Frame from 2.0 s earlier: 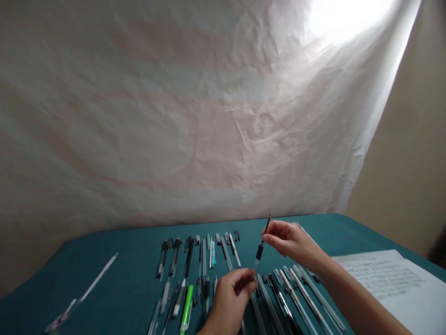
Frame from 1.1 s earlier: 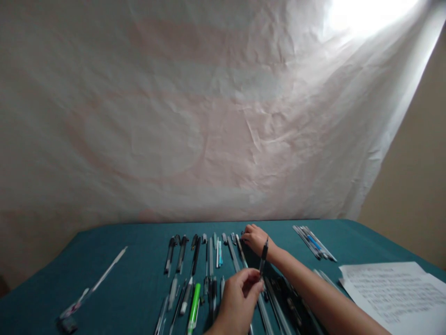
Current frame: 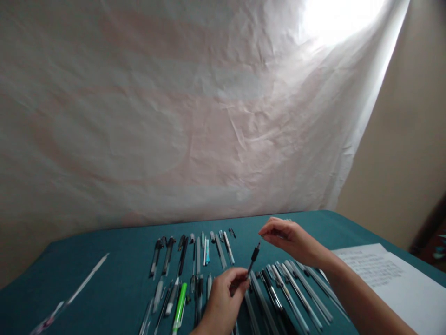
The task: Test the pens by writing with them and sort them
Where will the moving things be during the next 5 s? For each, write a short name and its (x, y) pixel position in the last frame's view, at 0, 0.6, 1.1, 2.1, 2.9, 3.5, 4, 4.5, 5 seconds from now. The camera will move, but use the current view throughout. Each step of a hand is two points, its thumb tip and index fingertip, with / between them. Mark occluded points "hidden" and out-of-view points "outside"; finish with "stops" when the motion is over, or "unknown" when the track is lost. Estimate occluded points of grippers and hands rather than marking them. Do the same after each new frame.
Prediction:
clear pen with black grip: (251, 266) (253, 268) (254, 268) (251, 265) (255, 269) (255, 268) (255, 267) (255, 269) (275, 276)
left hand: (249, 280)/(253, 271) (250, 282)/(257, 273) (250, 282)/(256, 273) (247, 276)/(253, 266) (249, 278)/(257, 269) (248, 279)/(256, 269) (247, 277)/(255, 270) (247, 277)/(256, 271) (260, 292)/(263, 277)
right hand: (266, 238)/(261, 238) (271, 245)/(266, 247) (271, 249)/(266, 250) (267, 250)/(263, 248) (270, 249)/(282, 262) (274, 259)/(275, 261) (276, 258)/(273, 256) (277, 261)/(279, 264) (296, 276)/(301, 282)

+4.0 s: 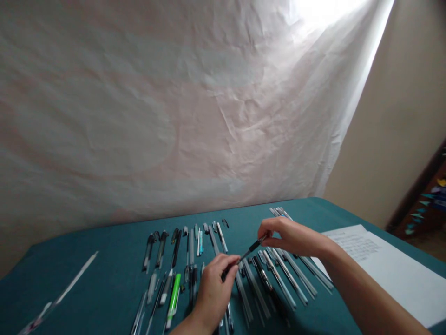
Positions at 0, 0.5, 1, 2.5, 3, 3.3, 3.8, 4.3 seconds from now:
clear pen with black grip: (245, 255) (245, 256) (264, 262) (388, 259) stops
left hand: (237, 264)/(245, 257) (236, 265)/(246, 258) (250, 277)/(252, 263) (253, 289)/(262, 288) stops
right hand: (265, 244)/(262, 243) (265, 247)/(267, 250) (284, 260)/(289, 265) (359, 262)/(364, 270) stops

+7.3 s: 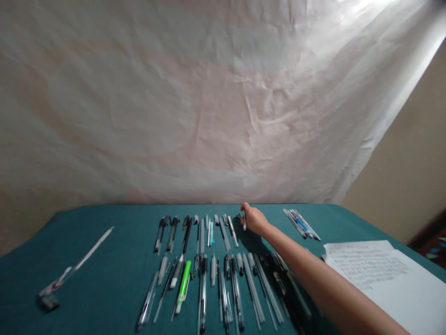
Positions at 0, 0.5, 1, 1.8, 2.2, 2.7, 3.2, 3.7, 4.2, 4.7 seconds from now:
clear pen with black grip: (245, 219) (288, 254) (300, 278) (297, 291) (306, 296) (308, 292) (275, 237) (350, 208) (339, 227) (322, 220)
clear pen cap with black clip: (241, 218) (247, 233) (246, 246) (251, 252) (257, 259) (260, 261) (243, 234) (309, 200) (313, 213) (305, 210)
right hand: (244, 219)/(242, 211) (253, 241)/(255, 231) (258, 261)/(255, 246) (255, 268)/(258, 269) (259, 271)/(262, 274) (258, 273)/(262, 273) (269, 246)/(265, 246) (321, 218)/(322, 223) (317, 227)/(318, 234) (297, 226)/(299, 216)

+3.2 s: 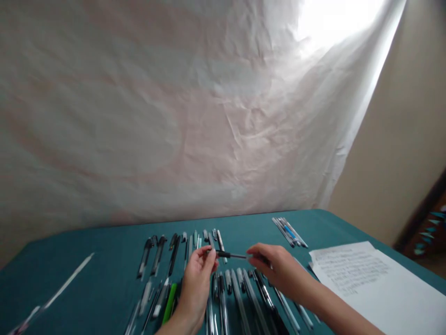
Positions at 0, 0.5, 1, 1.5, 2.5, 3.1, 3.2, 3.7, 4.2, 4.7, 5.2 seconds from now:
clear pen with black grip: (238, 256) (302, 223) (303, 238) (289, 234) stops
clear pen cap with black clip: (217, 253) (286, 212) (290, 224) (282, 223) stops
clear pen with white grip: (222, 244) (222, 244) (222, 244) (222, 244) (222, 244) (222, 244) (222, 244) (221, 245) (233, 242) (231, 254) (237, 261)
thin black ink refill: hidden hidden hidden hidden hidden hidden hidden hidden hidden (233, 236) (257, 211)
left hand: (215, 251)/(212, 247) (238, 295)/(244, 274) (240, 299)/(245, 280) (238, 299)/(245, 285) (238, 299)/(246, 289) (236, 300)/(244, 289) (233, 293)/(239, 285) (228, 291)/(235, 284) (229, 278)/(228, 259) (235, 272)/(237, 258) (237, 277)/(244, 274)
right hand: (251, 262)/(248, 261) (305, 226)/(307, 231) (304, 236)/(306, 242) (285, 236)/(287, 225) (282, 237)/(284, 238) (283, 234)/(289, 237) (277, 232)/(280, 235) (224, 249)/(223, 240) (236, 248)/(235, 249) (227, 252)/(228, 252) (252, 216)/(254, 216)

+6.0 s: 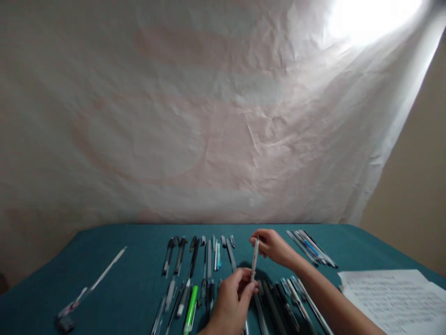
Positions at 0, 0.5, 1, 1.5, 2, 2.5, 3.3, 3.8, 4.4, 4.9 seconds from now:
clear pen with white grip: (254, 266) (252, 267) (254, 269) (254, 269) (258, 270) (265, 271) (269, 275) stops
small clear pen tip cone: hidden hidden hidden hidden (266, 244) (276, 248) (285, 256) stops
left hand: (256, 284)/(259, 277) (254, 284)/(259, 280) (256, 285)/(260, 282) (255, 286)/(260, 283) (257, 286)/(262, 282) (259, 286)/(266, 280) (259, 289)/(268, 284) (260, 289)/(270, 284) (260, 289)/(270, 282) (259, 287)/(269, 280)
right hand: (251, 239)/(251, 245) (237, 247)/(236, 248) (242, 250)/(238, 249) (240, 255)/(237, 255) (264, 249)/(260, 248) (286, 245)/(282, 241) (290, 256)/(289, 258) (291, 259)/(290, 262) (290, 262)/(286, 262) (290, 260)/(285, 263)

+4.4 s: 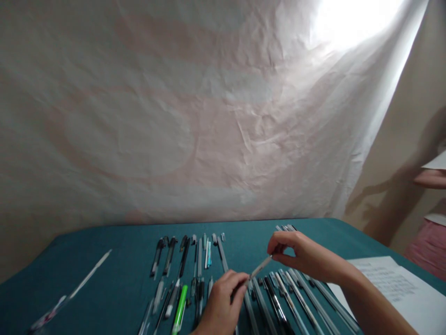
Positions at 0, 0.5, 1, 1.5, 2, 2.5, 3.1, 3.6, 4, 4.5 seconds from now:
right hand: (276, 257)/(272, 257) (275, 255)/(271, 258) (274, 257)/(270, 255) (275, 255)/(270, 257) (274, 254)/(274, 257) (277, 256)/(276, 258) (275, 254)/(277, 261) (277, 262)/(272, 252) (272, 252)/(280, 265) (274, 257)/(276, 260)

